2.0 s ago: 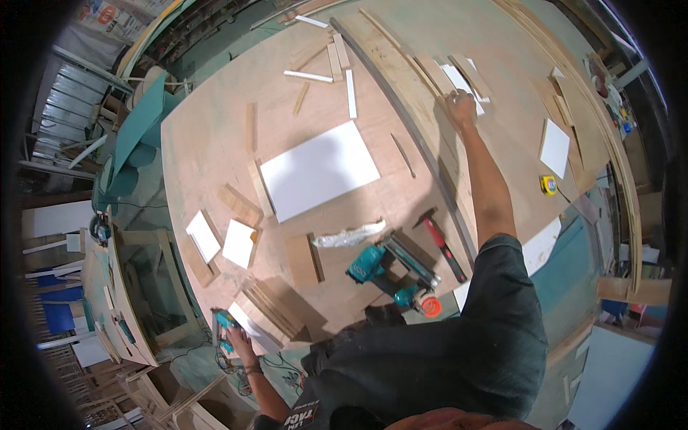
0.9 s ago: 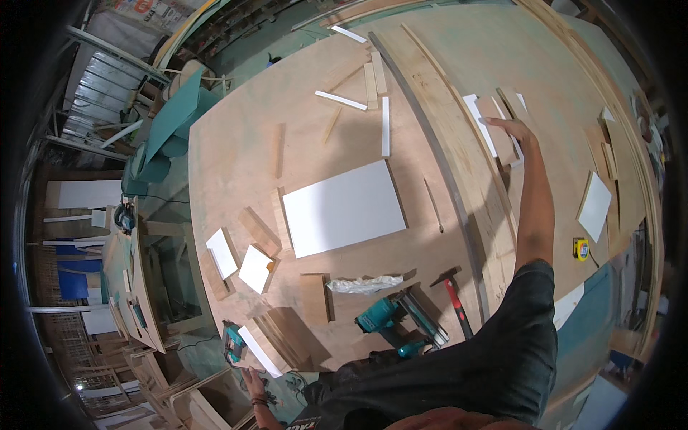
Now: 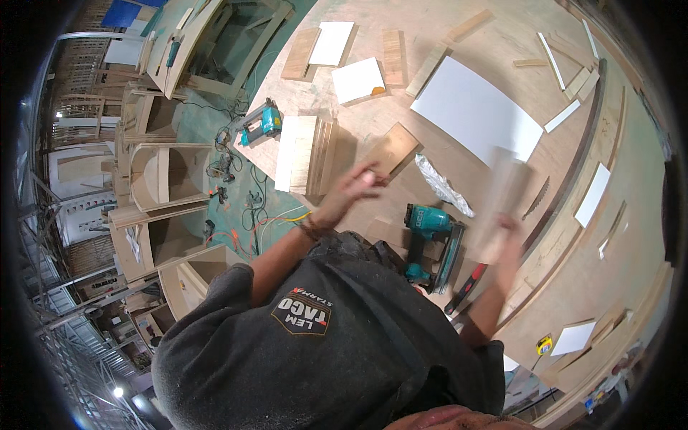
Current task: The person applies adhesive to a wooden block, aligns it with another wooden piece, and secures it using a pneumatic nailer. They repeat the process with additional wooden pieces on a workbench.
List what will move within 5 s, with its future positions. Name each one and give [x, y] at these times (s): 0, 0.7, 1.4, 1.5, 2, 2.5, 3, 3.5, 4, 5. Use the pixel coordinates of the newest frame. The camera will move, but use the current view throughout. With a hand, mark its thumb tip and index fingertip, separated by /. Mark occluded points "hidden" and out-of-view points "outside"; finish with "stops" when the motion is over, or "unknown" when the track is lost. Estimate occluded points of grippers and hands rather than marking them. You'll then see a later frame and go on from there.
white laminated wood strip: [286, 154] [286, 154] [286, 154] [286, 154] [277, 141] [284, 146] [300, 146] [300, 145] [298, 146] [279, 137]
pale laminated wood strips: [500, 204] [274, 173] [305, 174] [312, 177] [318, 150] [303, 149] [303, 149] [311, 151] stops
left hand: [364, 170]/[374, 159] [268, 163]/[284, 156] [287, 155]/[308, 165] [294, 156]/[309, 164] [274, 133]/[293, 140] [276, 139]/[296, 136] [301, 138]/[296, 127] [308, 143]/[314, 136] [305, 144]/[307, 144] [287, 145]/[282, 156]
right hand: [501, 230]/[500, 217] [358, 171]/[374, 163] [302, 180]/[311, 176] [315, 178]/[321, 177] [330, 156]/[345, 154] [301, 169]/[313, 163] [337, 174]/[351, 176] [331, 173]/[339, 166] [380, 166]/[390, 158] [592, 207]/[596, 219]

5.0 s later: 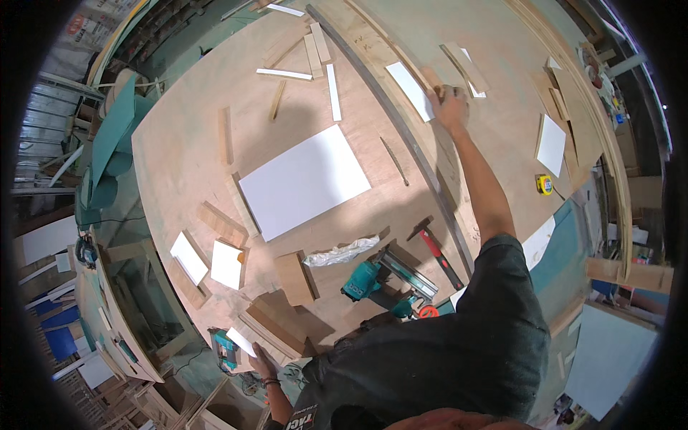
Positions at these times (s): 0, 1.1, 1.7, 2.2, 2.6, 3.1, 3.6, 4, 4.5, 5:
white laminated wood strip: [243, 343] [247, 337] [255, 333] [261, 349] [258, 338] [258, 336] [251, 340] [240, 339] [241, 346] [251, 354]
wood strip with white face: [409, 90] [410, 94] [277, 309] [238, 352] [253, 334] stops
light plywood strip: [464, 69] [464, 69] [464, 69] [464, 69] [464, 69] [464, 69] [464, 69] [464, 69] [469, 65] [404, 122]
left hand: [252, 342]/[260, 349] [259, 339]/[264, 340] [255, 331]/[247, 325] [237, 347]/[239, 325] [254, 336]/[241, 324] [256, 334]/[241, 325] [258, 337]/[232, 335] [267, 336]/[228, 341] [271, 346]/[233, 350] [266, 334]/[239, 330]
right hand: [430, 94]/[445, 90] [406, 96]/[422, 93] [289, 306]/[298, 287] [254, 353]/[262, 335] [266, 336]/[278, 317] [266, 344]/[267, 323] [295, 288]/[296, 267] [440, 123]/[454, 117] [471, 88]/[485, 86] [421, 158]/[409, 154]

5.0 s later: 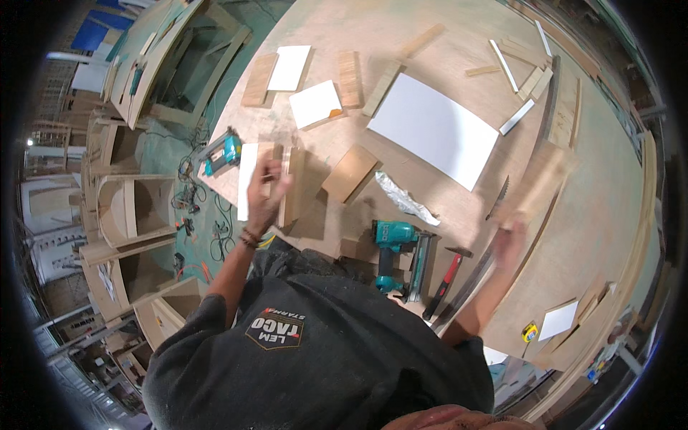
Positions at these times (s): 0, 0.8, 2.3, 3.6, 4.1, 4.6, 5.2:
white laminated wood strip: [247, 181] [247, 181] [249, 164] [250, 158] [258, 174] [261, 171] [265, 175]
wood strip with white face: [265, 161] [265, 161] [267, 174] [268, 166] [276, 173] [279, 175] [285, 179]
light plywood strip: [534, 188] [304, 172] [293, 186] [293, 186] [299, 181] [295, 180] [300, 196]
left hand: [287, 182]/[270, 156] [239, 186]/[239, 180] [276, 182]/[242, 154] [281, 178]/[252, 155] [251, 168]/[268, 167] [268, 178]/[280, 172] [270, 182]/[279, 175]
right hand: [516, 217]/[510, 205] [304, 206]/[311, 191] [311, 215]/[324, 206] [304, 197]/[306, 206] [288, 173]/[311, 167] [277, 179]/[294, 173] [305, 202]/[309, 199]

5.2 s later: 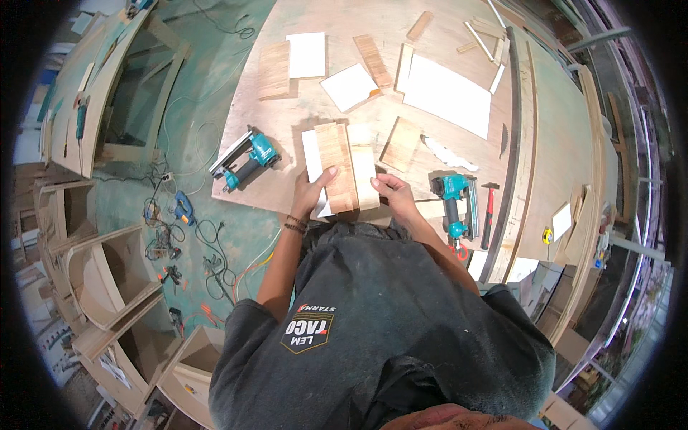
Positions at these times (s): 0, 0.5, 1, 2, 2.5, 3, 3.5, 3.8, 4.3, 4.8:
wood strip with white face: [335, 167] [328, 145] [325, 148] [335, 162] [335, 162] [335, 162] [329, 165] [328, 168] [331, 169] [328, 157]
light plywood strip: [364, 176] [366, 162] [366, 152] [355, 170] stops
white laminated wood strip: [430, 210] [430, 210] [430, 210] [374, 126] [359, 163] [361, 163] [355, 166] [353, 171] stops
left hand: [333, 170]/[324, 165] [359, 188]/[365, 164] [355, 184]/[361, 171] [345, 178]/[344, 159] outside [283, 188]/[281, 153] [316, 165]/[326, 163] [319, 170]/[327, 166] [330, 179]/[309, 146] [340, 181]/[333, 150]
right hand: [372, 180]/[370, 178] [371, 185]/[370, 186] [385, 141]/[383, 150] [396, 137]/[382, 139] [365, 188]/[374, 165] [375, 155]/[373, 153] [353, 155]/[340, 160] [349, 162]/[343, 162] [357, 194]/[375, 184] [348, 192]/[368, 182]

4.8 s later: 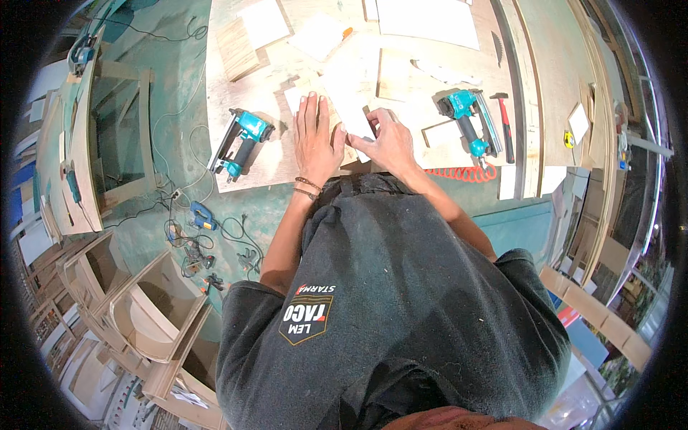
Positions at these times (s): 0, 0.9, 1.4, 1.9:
wood strip with white face: [319, 107] [301, 114] [304, 119] [304, 121]
left hand: [340, 129]/[323, 99] [321, 129]/[285, 102] [323, 130]/[282, 107] [316, 121]/[278, 109]
right hand: [353, 137]/[371, 121] [446, 144]/[434, 126] [451, 147]/[440, 125] [366, 100]/[385, 78]

